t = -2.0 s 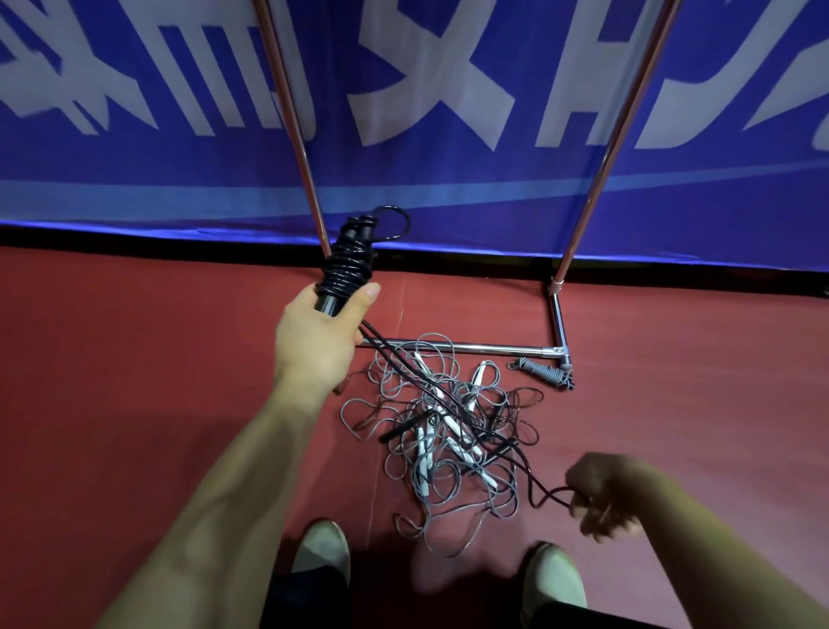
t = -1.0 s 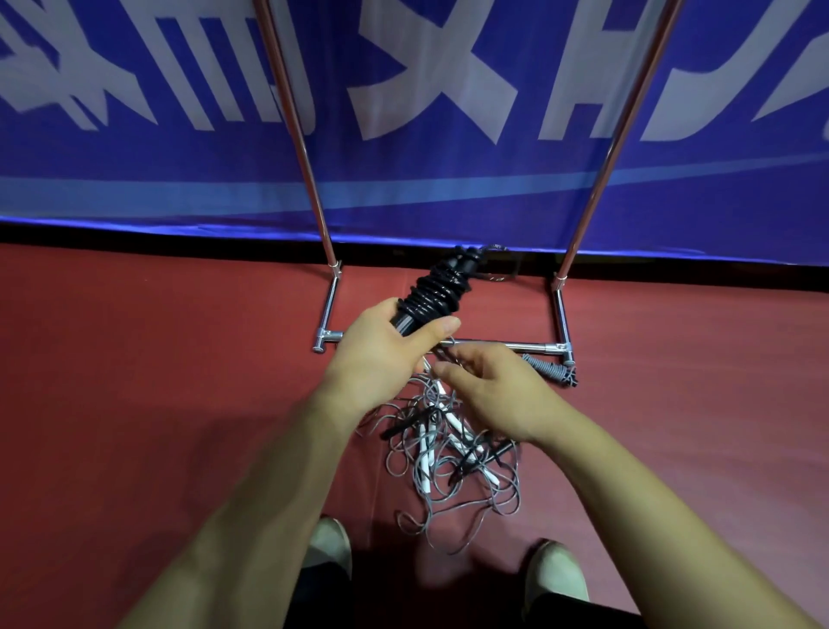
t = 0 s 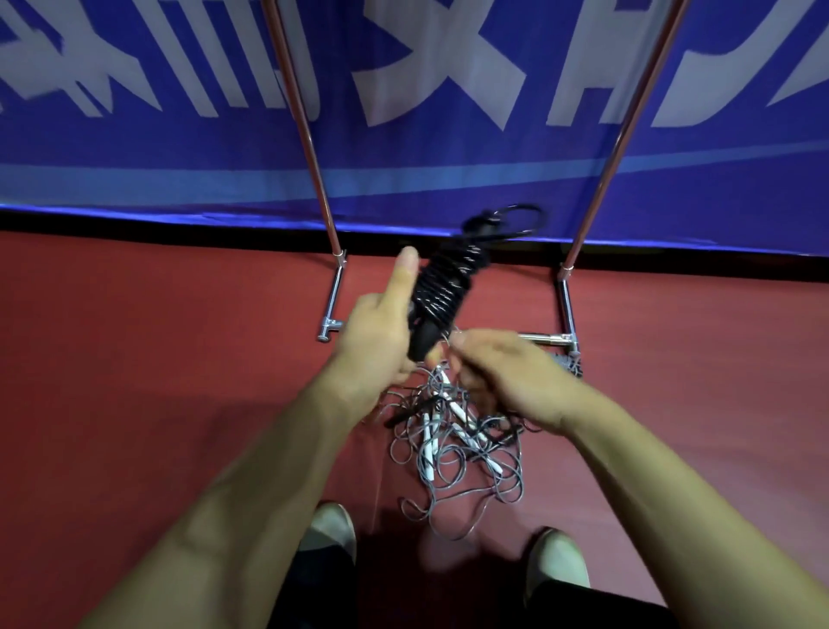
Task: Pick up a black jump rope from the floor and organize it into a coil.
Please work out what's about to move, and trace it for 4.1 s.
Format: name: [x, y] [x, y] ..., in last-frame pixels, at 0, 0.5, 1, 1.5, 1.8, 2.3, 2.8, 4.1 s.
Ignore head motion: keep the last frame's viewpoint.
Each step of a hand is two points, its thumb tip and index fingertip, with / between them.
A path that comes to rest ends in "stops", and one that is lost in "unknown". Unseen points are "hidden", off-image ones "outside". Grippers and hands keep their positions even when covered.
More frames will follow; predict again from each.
black jump rope: [444, 285] [440, 341] [511, 431] [439, 330] [433, 377] [452, 367] [487, 429] [448, 348]
left hand: [411, 247]/[435, 339] [432, 317]/[400, 341] [498, 354]/[444, 419] [425, 293]/[417, 379] [424, 338]/[393, 411] [442, 335]/[410, 399] [456, 368]/[445, 411] [437, 267]/[470, 310]
right hand: [450, 339]/[456, 375] [442, 374]/[433, 391] [493, 355]/[491, 351] [450, 375]/[447, 393] [422, 423]/[423, 428] [423, 416]/[407, 414] [459, 409]/[457, 396] [508, 316]/[493, 303]

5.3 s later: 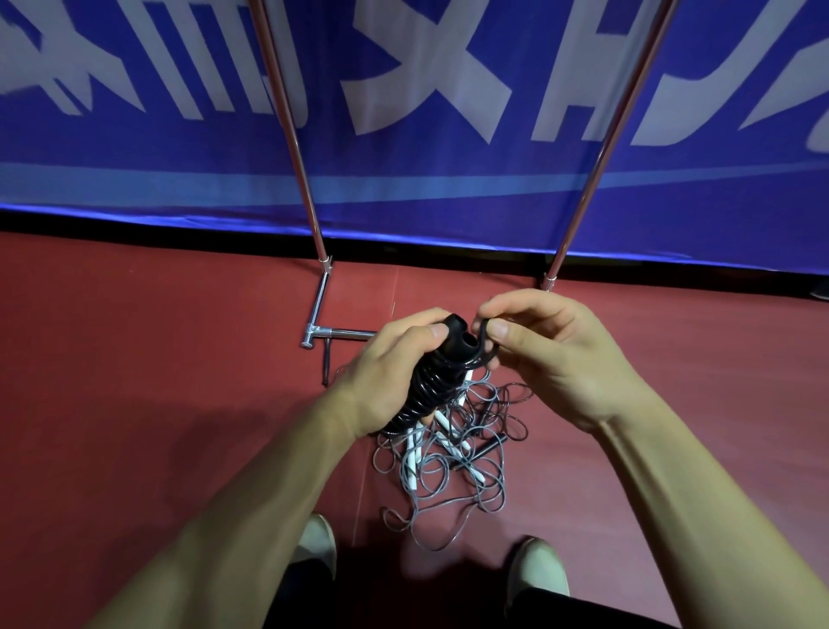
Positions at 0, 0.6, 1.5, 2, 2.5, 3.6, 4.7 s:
black jump rope: [433, 377] [428, 389] [422, 382] [405, 384] [413, 387] [408, 382] [417, 389]
left hand: [445, 328]/[472, 340] [449, 317]/[487, 375] [455, 325]/[475, 367] unknown
right hand: [485, 333]/[484, 312] [462, 331]/[477, 308] [464, 315]/[480, 305] [451, 319]/[426, 311] [451, 320]/[435, 313] [450, 317]/[439, 321] [454, 311]/[449, 319]

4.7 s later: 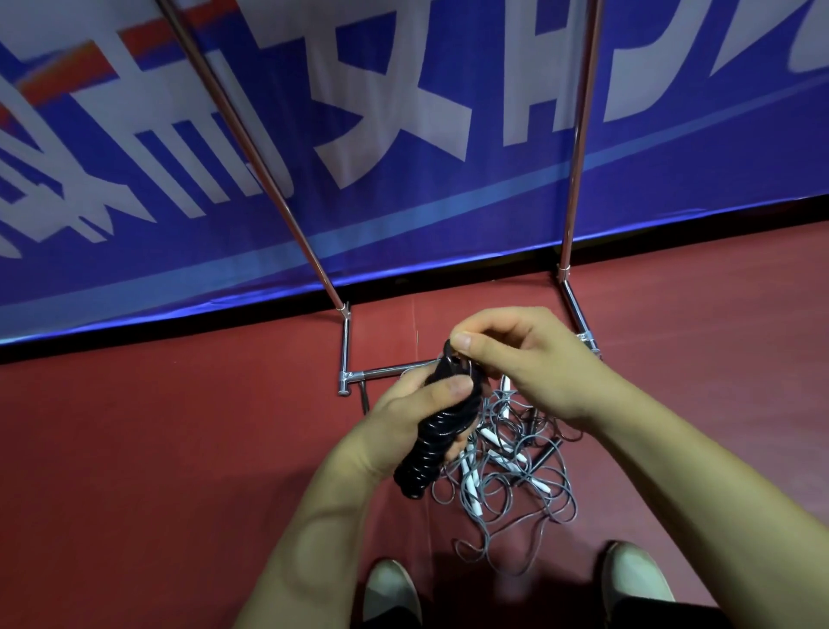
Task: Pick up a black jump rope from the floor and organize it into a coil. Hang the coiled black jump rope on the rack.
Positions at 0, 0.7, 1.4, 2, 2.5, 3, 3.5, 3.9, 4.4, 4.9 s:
black jump rope: [438, 427] [443, 438] [449, 430] [447, 380] [446, 374] [458, 389] [446, 328] [435, 348] [436, 293] [306, 11]
left hand: [483, 387]/[475, 402] [490, 413]/[489, 356] [490, 394]/[480, 349] [474, 397]/[438, 319] [467, 412]/[443, 319] [473, 426]/[441, 305] [369, 336]/[342, 321] [408, 315]/[416, 321] [401, 237]/[401, 237] outside
right hand: [455, 342]/[451, 352] [451, 361]/[446, 371] [462, 344]/[458, 352] [442, 367]/[449, 363] [447, 343]/[460, 364] [442, 371]/[445, 365] [470, 328]/[470, 320] [466, 367]/[429, 353] [432, 262]/[434, 227] outside

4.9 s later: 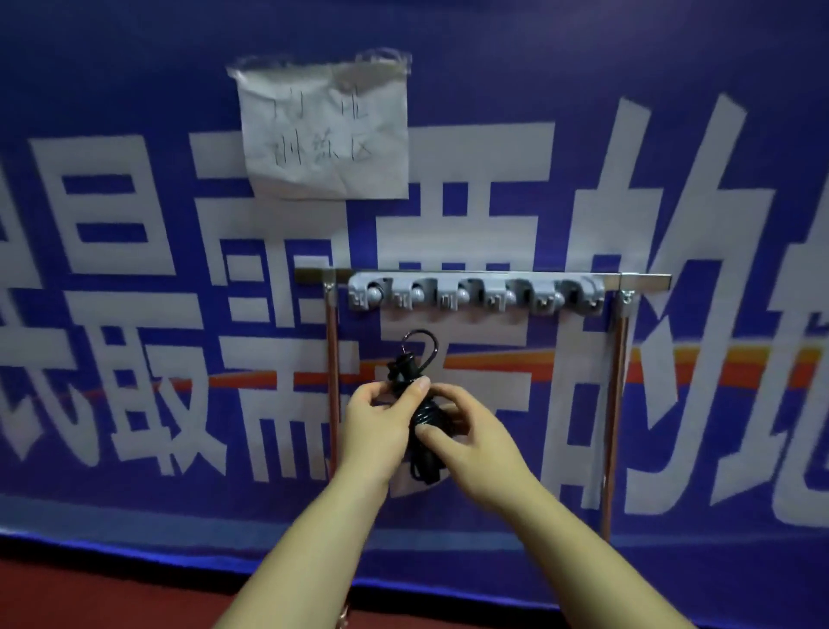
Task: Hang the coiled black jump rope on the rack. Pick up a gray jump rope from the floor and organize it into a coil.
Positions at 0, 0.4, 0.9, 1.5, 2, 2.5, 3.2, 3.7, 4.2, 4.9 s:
black jump rope: [422, 415] [371, 349] [366, 364] [361, 348] [361, 348] [361, 348] [361, 348] [361, 348] hidden hidden
left hand: [423, 379]/[410, 385] [354, 324]/[348, 326] [353, 348]/[345, 347] [402, 603]/[394, 584] outside outside outside outside outside outside
right hand: [420, 427]/[421, 386] [363, 346]/[361, 322] [359, 372]/[363, 348] outside outside outside outside outside outside outside

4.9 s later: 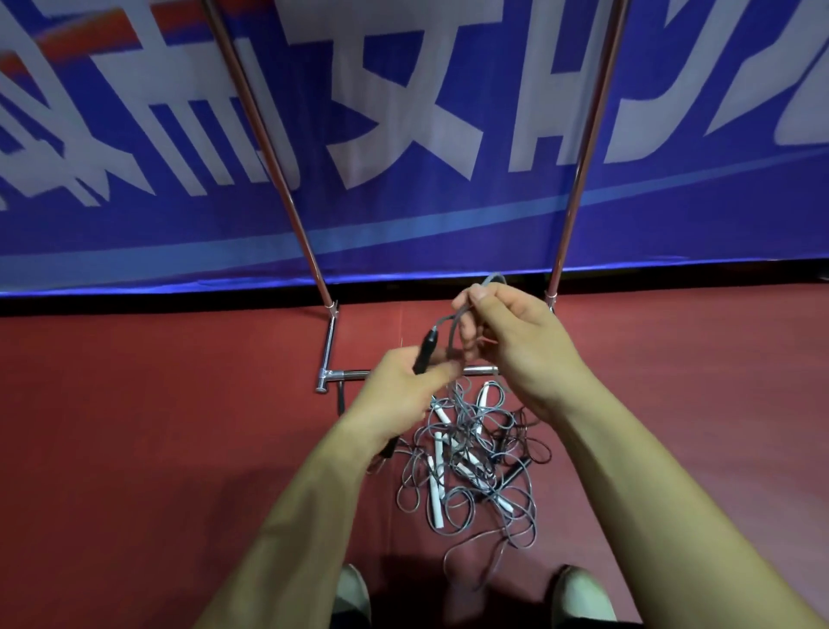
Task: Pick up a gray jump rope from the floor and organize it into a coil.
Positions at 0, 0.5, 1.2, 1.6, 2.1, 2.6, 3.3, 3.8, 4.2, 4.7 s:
gray jump rope with black handles: [425, 363] [385, 345] [385, 349] [393, 349] [409, 335] [389, 332] [410, 355] [387, 355] [397, 344] [396, 345]
left hand: [460, 364]/[465, 367] [405, 286]/[423, 303] [407, 283]/[426, 303] [404, 292]/[442, 291] [438, 311]/[452, 322] [413, 315]/[426, 294] [427, 368]/[415, 379] [396, 384]/[389, 375] [448, 332]/[454, 316] [428, 296]/[441, 319]
right hand: [470, 290]/[453, 309] [427, 394]/[424, 381] [420, 377]/[447, 373] [459, 293]/[452, 324] [455, 274]/[453, 241] [448, 314]/[448, 338] [508, 262]/[491, 282] [554, 232]/[539, 244] [490, 269]/[479, 283] [435, 367]/[430, 370]

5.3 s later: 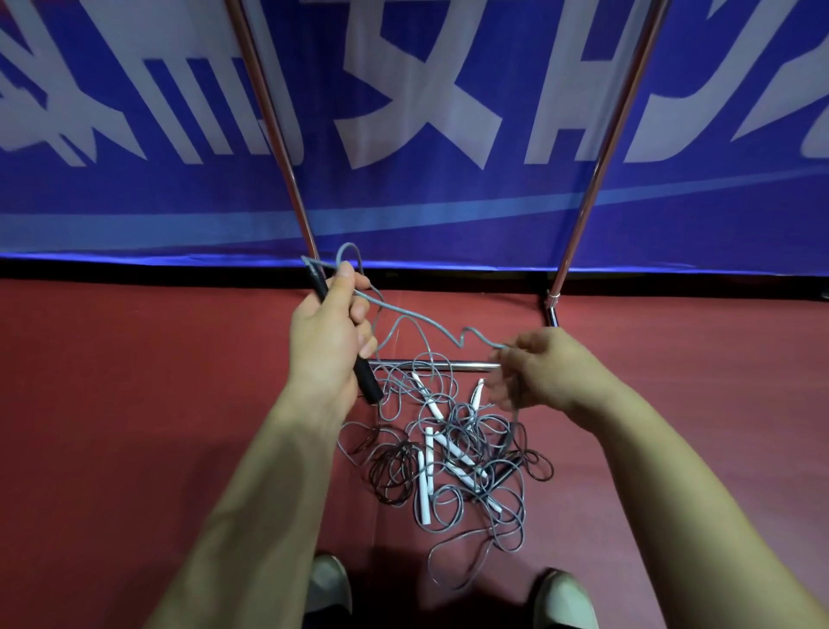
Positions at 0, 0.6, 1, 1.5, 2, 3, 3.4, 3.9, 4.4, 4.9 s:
gray jump rope with black handles: [360, 331] [365, 339] [413, 347] [378, 337] [402, 359] [444, 347] [415, 346] [369, 333] [413, 350] [403, 351]
left hand: [346, 264]/[365, 285] [377, 274]/[393, 281] [463, 352]/[469, 311] [392, 287]/[402, 298] [445, 313]/[450, 325] [498, 359]/[500, 338] [446, 305]/[451, 317] [379, 264]/[387, 268] [457, 318]/[469, 331] [442, 306]/[456, 307]
right hand: [502, 356]/[495, 368] [463, 333]/[456, 345] [505, 300]/[505, 283] [488, 350]/[502, 374] [449, 335]/[451, 319] [481, 271]/[501, 228] [457, 295]/[481, 260] [452, 368]/[465, 392] [476, 307]/[464, 304] [452, 320]/[450, 338]

